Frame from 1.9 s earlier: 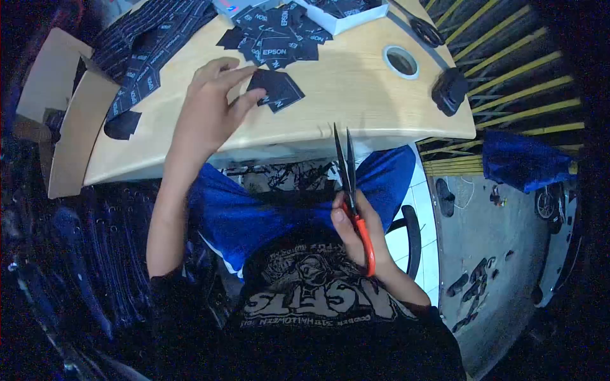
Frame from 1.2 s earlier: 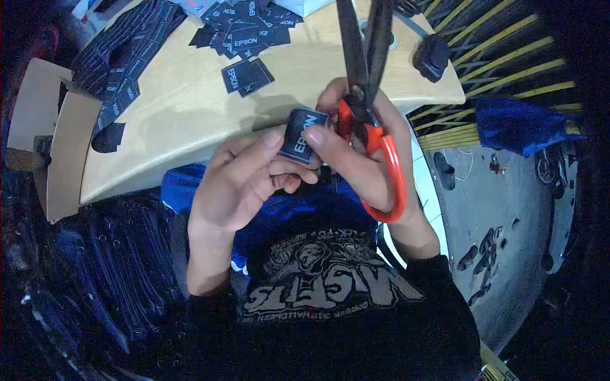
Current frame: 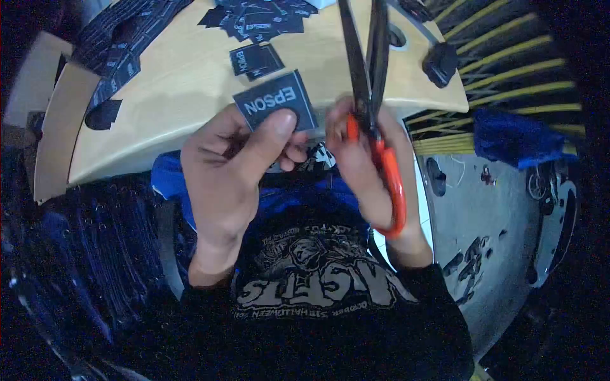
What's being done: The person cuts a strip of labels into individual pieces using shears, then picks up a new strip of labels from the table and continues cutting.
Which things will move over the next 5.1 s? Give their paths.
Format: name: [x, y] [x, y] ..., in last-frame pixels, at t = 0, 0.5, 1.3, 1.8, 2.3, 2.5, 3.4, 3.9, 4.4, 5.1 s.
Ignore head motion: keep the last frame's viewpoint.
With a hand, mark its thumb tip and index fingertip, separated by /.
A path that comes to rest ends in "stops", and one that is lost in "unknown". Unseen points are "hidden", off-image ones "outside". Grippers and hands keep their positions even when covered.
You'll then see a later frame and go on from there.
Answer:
orange-handled shears: [370, 126] [349, 187] [348, 186] [342, 180] [360, 177] [368, 160] [353, 172] [365, 153] [369, 111] [367, 88]
black EPSON label: [275, 105] [290, 101] [289, 102] [286, 102] [291, 108] [293, 115] [302, 121] [310, 115] [306, 131] [301, 124]
left hand: [289, 121]/[294, 119] [300, 113]/[299, 104] [302, 114]/[301, 106] [298, 113]/[298, 106] [302, 117]/[304, 116] [304, 126]/[307, 123] [316, 136]/[314, 127] [300, 126]/[308, 135] [316, 145]/[313, 127] [316, 138]/[312, 116]
right hand: [330, 153]/[332, 113] [303, 243]/[322, 160] [300, 205]/[327, 169] [301, 199]/[327, 173] [316, 202]/[334, 169] [325, 190]/[344, 152] [313, 187]/[331, 161] [326, 154]/[332, 141] [333, 122]/[334, 116] [323, 110]/[325, 90]

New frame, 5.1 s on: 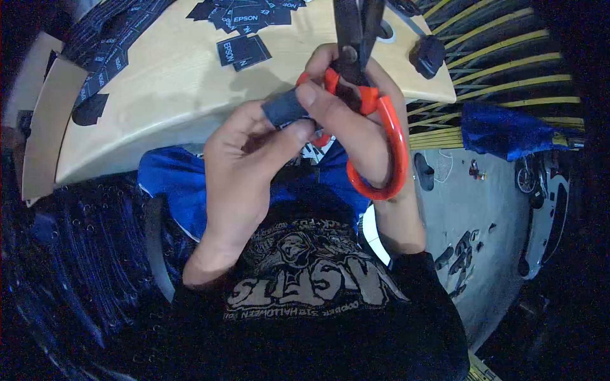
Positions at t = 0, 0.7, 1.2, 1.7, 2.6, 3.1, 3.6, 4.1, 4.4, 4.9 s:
orange-handled shears: [352, 72] [334, 168] [337, 165] [334, 165] [326, 165] [347, 160] [348, 170] [341, 165] [365, 71] [353, 40]
black EPSON label: [286, 109] [268, 88] [273, 87] [269, 88] [257, 88] [265, 84] hidden hidden hidden hidden
black EPSON label: [237, 50] [237, 50] [237, 50] [237, 50] [237, 50] [237, 50] [237, 50] [234, 23] [276, 62] [246, 46]
left hand: [301, 122]/[297, 102] [279, 105]/[265, 66] [287, 108]/[262, 62] [283, 108]/[261, 63] [267, 107]/[250, 64] [267, 97]/[247, 56] [210, 3]/outside [221, 48]/[224, 33] [265, 99]/[259, 17] [268, 71]/[271, 61]
right hand: [308, 94]/[310, 76] [298, 207]/[307, 159] [292, 188]/[311, 152] [294, 181]/[316, 155] [288, 178]/[318, 167] [318, 181]/[326, 166] [333, 186]/[332, 183] [319, 178]/[321, 171] [310, 91]/[323, 69] [288, 57]/[307, 31]

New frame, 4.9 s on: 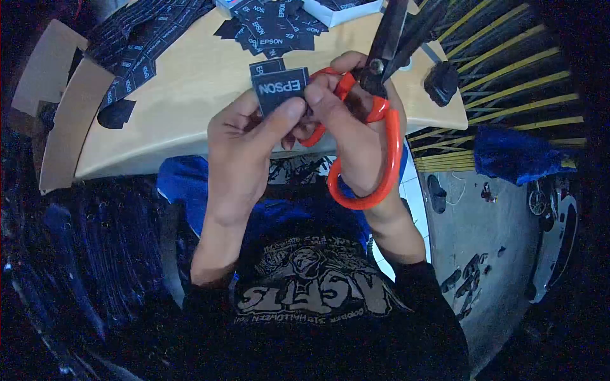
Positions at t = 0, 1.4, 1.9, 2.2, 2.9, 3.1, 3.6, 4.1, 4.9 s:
orange-handled shears: [374, 80] [326, 156] [327, 156] [325, 160] [317, 159] [325, 162] [396, 109] [361, 162] [329, 176]
black EPSON label: [282, 92] [273, 82] [272, 83] [268, 84] [257, 79] [263, 83] [319, 132] [299, 112] [288, 101]
left hand: [296, 106]/[298, 95] [279, 92]/[278, 92] [277, 87]/[275, 103] [275, 91]/[272, 94] [264, 89]/[268, 89] [270, 91]/[274, 89] [316, 139]/[320, 133] [300, 107]/[302, 105] [297, 107]/[289, 104]
right hand: [315, 94]/[332, 68] [286, 178]/[301, 145] [289, 171]/[301, 146] [292, 164]/[302, 158] [284, 165]/[305, 159] [295, 176]/[311, 161] [346, 130]/[358, 98] [318, 178]/[325, 140] [281, 204]/[307, 155]

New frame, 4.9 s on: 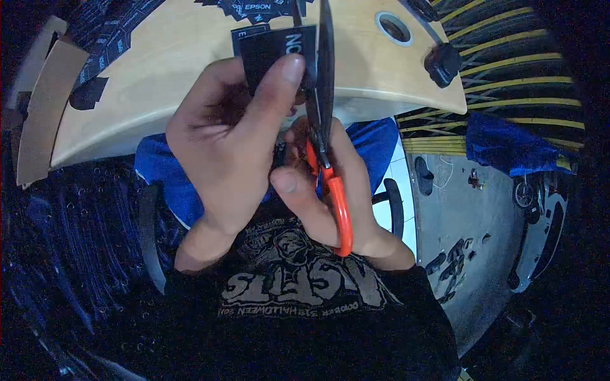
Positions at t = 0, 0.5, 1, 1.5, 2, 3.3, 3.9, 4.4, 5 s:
orange-handled shears: [322, 152] [322, 156] [317, 159] [322, 162] [394, 119] [337, 156] [329, 156] [339, 153] [333, 151]
black EPSON label: [276, 60] [275, 61] [270, 59] [280, 68] [294, 99] [290, 85] [279, 86] [290, 86] [287, 88]
left hand: [287, 68]/[278, 65] [291, 67]/[283, 69] [287, 63]/[283, 67] [289, 70]/[290, 69] [304, 106]/[308, 92] [302, 101]/[302, 100] [296, 99]/[294, 95] [302, 102]/[297, 96] [302, 102]/[297, 96]
right hand: [265, 185]/[296, 127] [284, 162]/[298, 150] [283, 159]/[300, 153] [286, 167]/[303, 150] [350, 135]/[358, 117] [287, 178]/[310, 133] [290, 157]/[304, 143] [294, 187]/[315, 141] [285, 186]/[307, 131]

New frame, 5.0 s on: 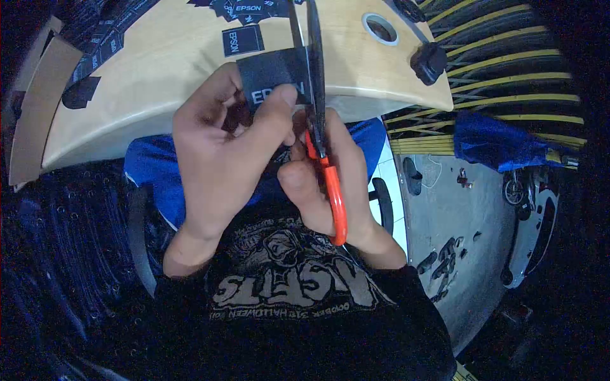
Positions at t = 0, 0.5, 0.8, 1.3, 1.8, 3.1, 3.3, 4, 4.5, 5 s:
orange-handled shears: [320, 141] [317, 145] [322, 140] [359, 142] [373, 146] [337, 88] [311, 91] [318, 104] [303, 152] [303, 151]
black EPSON label: [243, 40] [243, 40] [243, 40] [243, 40] [243, 40] [247, 114] [233, 116] [216, 91] [235, 67] [237, 69]
left hand: [289, 92]/[284, 87] [282, 95]/[279, 86] [276, 81]/[274, 84] outside [281, 102]/[290, 73] [251, 145]/[263, 129] [244, 149]/[254, 134] [242, 98]/[246, 102] [256, 78]/[260, 83] [260, 82]/[260, 85]
right hand: [273, 174]/[294, 124] [280, 144]/[292, 134] [286, 142]/[299, 137] [337, 148]/[333, 142] [357, 146]/[351, 145] [288, 108]/[299, 88] [267, 122]/[278, 99] [268, 133]/[284, 105] [257, 183]/[279, 140] [254, 174]/[279, 137]

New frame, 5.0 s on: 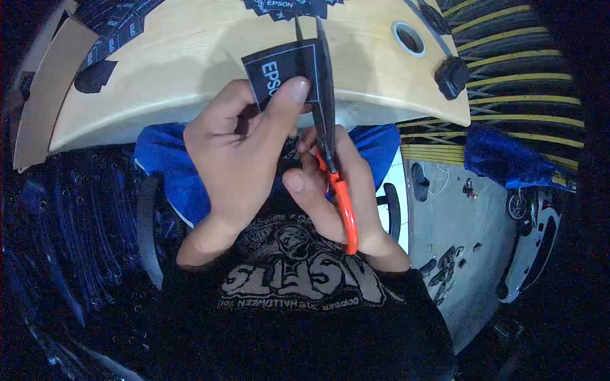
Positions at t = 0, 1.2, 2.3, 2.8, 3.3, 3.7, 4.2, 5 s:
orange-handled shears: [330, 160] [324, 159] [374, 133] [404, 133] [336, 158] [336, 160] [337, 158] [323, 155]
black EPSON label: [281, 76] [273, 71] [306, 129] [314, 118] [298, 79] [306, 82] [305, 79] [279, 71]
left hand: [295, 87]/[294, 89] [291, 81]/[292, 81] [314, 143]/[312, 138] [322, 131]/[321, 117] [308, 81]/[306, 93] [316, 88]/[310, 106] [313, 88]/[305, 102] [292, 75]/[291, 81]
right hand: [281, 179]/[305, 142] [290, 160]/[310, 154] [330, 146]/[345, 125] [339, 134]/[358, 117] [291, 183]/[312, 143] [290, 177]/[314, 143] [297, 164]/[316, 130] [292, 157]/[308, 146]

